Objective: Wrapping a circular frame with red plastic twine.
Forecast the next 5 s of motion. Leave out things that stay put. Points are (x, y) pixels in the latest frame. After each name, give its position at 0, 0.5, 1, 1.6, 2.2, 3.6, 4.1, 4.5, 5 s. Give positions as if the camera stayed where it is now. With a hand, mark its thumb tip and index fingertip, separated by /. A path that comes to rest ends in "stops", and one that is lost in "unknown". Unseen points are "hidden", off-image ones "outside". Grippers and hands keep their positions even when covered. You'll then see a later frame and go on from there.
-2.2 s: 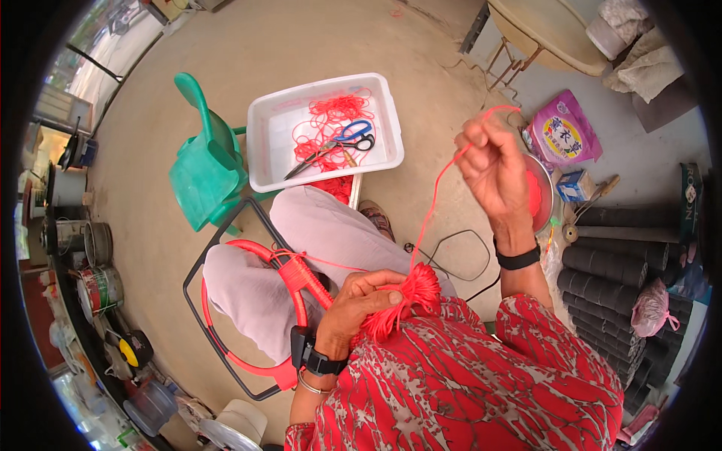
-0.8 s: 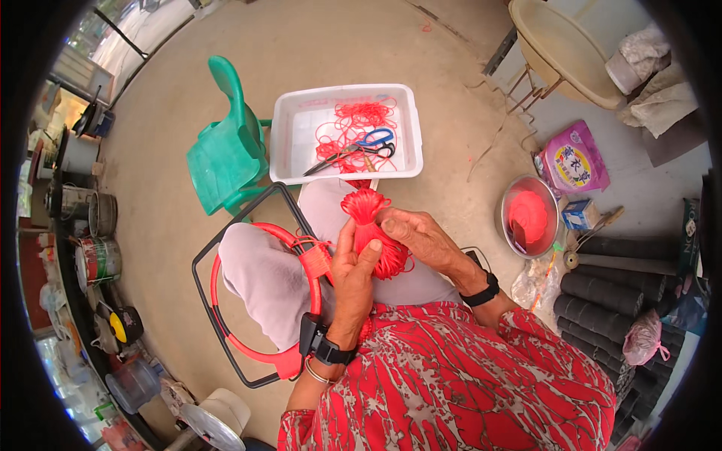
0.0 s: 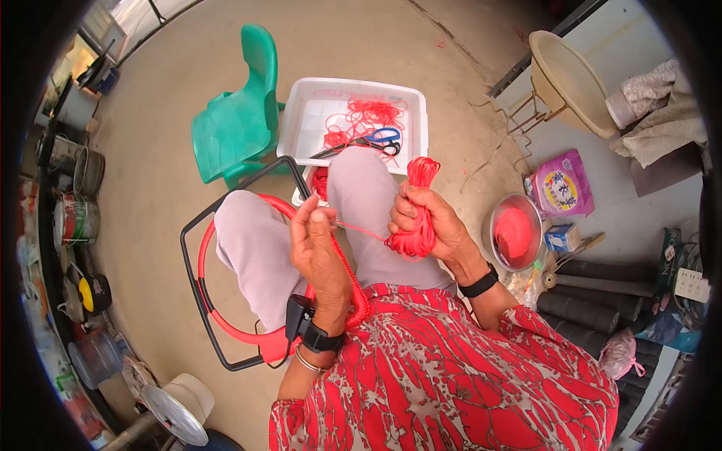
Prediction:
bundle of red plastic twine: (416, 210) (382, 213) (328, 242) (329, 240) (351, 254) (408, 171) (347, 232) (352, 226) (357, 228)
left hand: (317, 212)/(315, 197) (237, 234)/(247, 216) (236, 262)/(237, 247) (279, 263)/(264, 245) (289, 262)/(294, 250) (289, 257)/(293, 249) (284, 258)/(296, 253) (293, 256)/(299, 253) (309, 243)/(314, 243)
right hand: (412, 186)/(410, 196) (359, 206)/(359, 206) (309, 246)/(318, 255) (311, 242)/(299, 236) (337, 268)/(327, 261) (393, 174)/(384, 160) (321, 231)/(330, 233) (330, 229)/(346, 235) (335, 231)/(349, 239)

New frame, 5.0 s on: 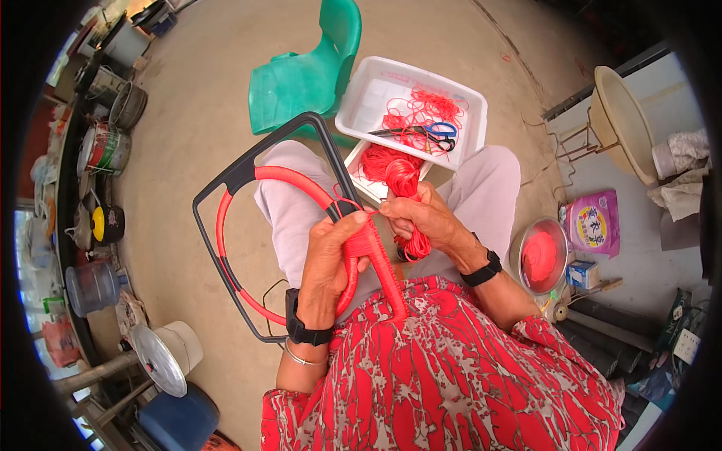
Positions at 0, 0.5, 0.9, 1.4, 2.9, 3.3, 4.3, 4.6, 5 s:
bundle of red plastic twine: (408, 207) (410, 208) (425, 174) (324, 221) (534, 132) (595, 150) (349, 204) (340, 209) (333, 214)
black metal frame with red-wrapped ring: (294, 232) (290, 234) (288, 235) (294, 231) (308, 224) (321, 216) (325, 204) (328, 203) (333, 204)
left hand: (356, 212)/(361, 214) (359, 216)/(362, 220) (334, 223)/(350, 220) (344, 231)/(341, 211) (335, 219)/(345, 207) (337, 225)/(347, 220) (335, 225)/(350, 216) (344, 224)/(354, 214) (343, 219)/(358, 214)
right hand: (385, 205)/(397, 216) (389, 201)/(400, 211) (410, 179)/(417, 165) (346, 220)/(345, 210) (549, 114)/(523, 107) (605, 131)/(589, 122) (366, 216)/(356, 200) (362, 220)/(356, 207) (360, 226)/(347, 208)

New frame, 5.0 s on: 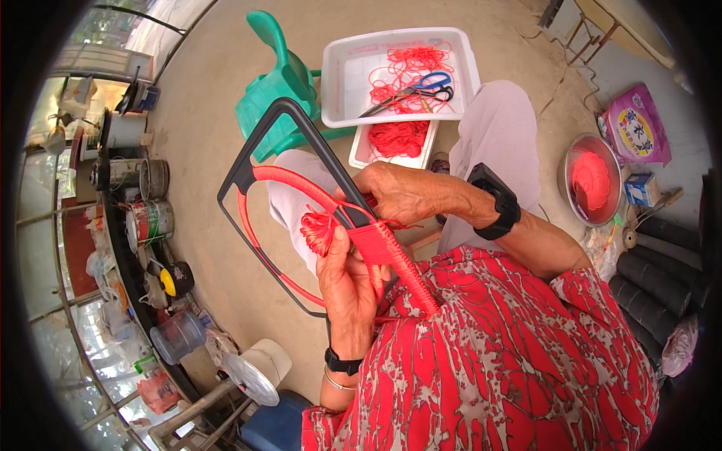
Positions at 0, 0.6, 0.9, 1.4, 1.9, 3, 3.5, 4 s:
bundle of red plastic twine: (325, 227) (324, 225) (416, 110) (338, 224) (346, 184) (312, 198) (311, 197) (346, 180)
black metal frame with red-wrapped ring: (317, 220) (321, 219) (323, 219) (325, 222) (333, 216) stops
left hand: (334, 230)/(351, 218) (332, 233)/(348, 216) (339, 231)/(346, 217) (345, 231)/(336, 206) (339, 223)/(347, 205) (322, 238)/(333, 219) (324, 235)/(335, 221) (369, 220)/(382, 211)
right hand: (356, 229)/(341, 214) (360, 219)/(355, 205) (416, 127)/(412, 108) (349, 218)/(341, 211) (417, 173)/(413, 172) (413, 197)/(405, 193) (404, 197)/(396, 197) (386, 212)/(377, 206)

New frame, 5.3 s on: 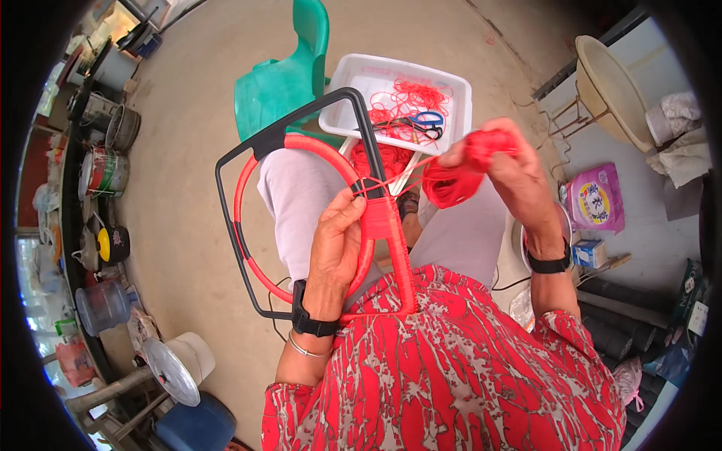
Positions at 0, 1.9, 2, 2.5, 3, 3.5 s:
bundle of red plastic twine: (467, 166) (467, 234) (477, 217) (506, 211) (513, 219) (521, 218)
left hand: (359, 199)/(367, 183) (370, 210)/(378, 188) (371, 209)/(377, 188) (345, 203)/(342, 193) (354, 203)/(342, 188) (355, 201)/(342, 183)
right hand: (504, 151)/(482, 127) (452, 221)/(447, 215) (467, 203)/(463, 196) (508, 188)/(505, 183) (513, 199)/(513, 190) (523, 200)/(521, 191)

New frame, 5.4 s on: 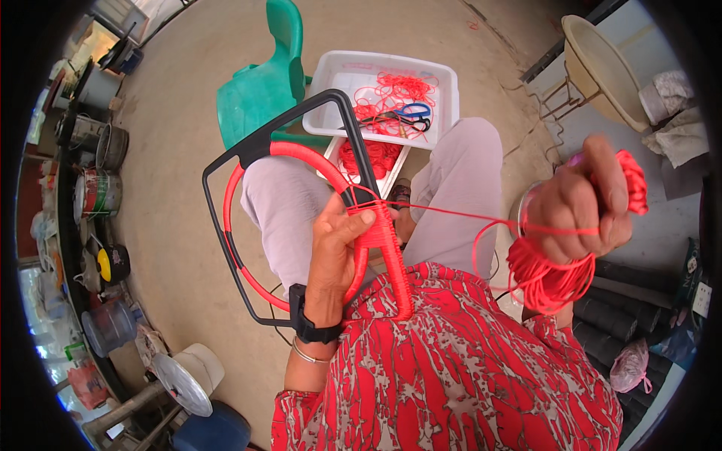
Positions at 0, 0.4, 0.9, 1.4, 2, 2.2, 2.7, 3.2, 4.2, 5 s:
bundle of red plastic twine: (578, 239) (555, 244) (418, 200) (413, 202) (425, 207) (431, 228) (427, 232) (438, 233) (437, 214) (444, 210)
black metal frame with red-wrapped ring: (300, 215) (300, 215) (300, 213) (295, 213) (299, 213) (297, 214) (298, 214) (298, 213) (287, 234) (282, 236)
left hand: (359, 208)/(354, 188) (358, 195)/(388, 200) (373, 213)/(385, 200) (375, 215)/(384, 202) (372, 213)/(382, 200) (368, 214)/(376, 201) (371, 213)/(377, 202) (373, 216)/(381, 209) (355, 207)/(361, 207) (355, 220)/(329, 202)
right hand: (608, 242)/(618, 197) (548, 261)/(556, 233) (394, 207)/(395, 197) (395, 215)/(391, 199) (394, 212)/(390, 198) (405, 219)/(405, 220) (404, 222)/(418, 237) (408, 230)/(415, 241) (413, 210)/(419, 222) (409, 218)/(428, 216)

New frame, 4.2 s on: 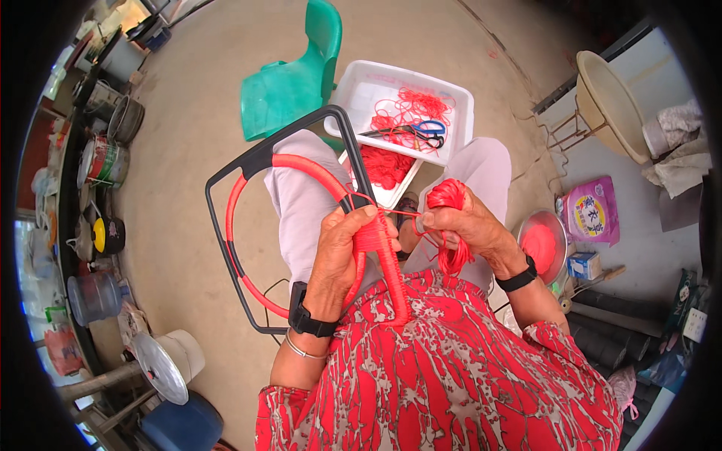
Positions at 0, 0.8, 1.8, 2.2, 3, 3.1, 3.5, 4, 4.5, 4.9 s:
bundle of red plastic twine: (450, 223) (459, 218) (334, 215) (330, 211) (342, 208) (339, 209) (390, 175) (520, 160) (528, 154) (408, 214)
left hand: (371, 208)/(376, 210) (370, 220)/(348, 199) (314, 215)/(317, 201) (327, 217)/(336, 220) (335, 217)/(341, 220) (338, 217)/(344, 219) (323, 217)/(336, 215) (323, 208)/(333, 203) (338, 205)/(349, 202) (340, 204)/(349, 202)
right hand: (428, 217)/(431, 230) (427, 222)/(443, 223) (349, 233)/(348, 219) (350, 234)/(344, 212) (360, 215)/(341, 194) (360, 220)/(340, 198) (416, 172)/(399, 157) (532, 118)/(519, 137) (520, 147)/(522, 142) (392, 206)/(383, 198)

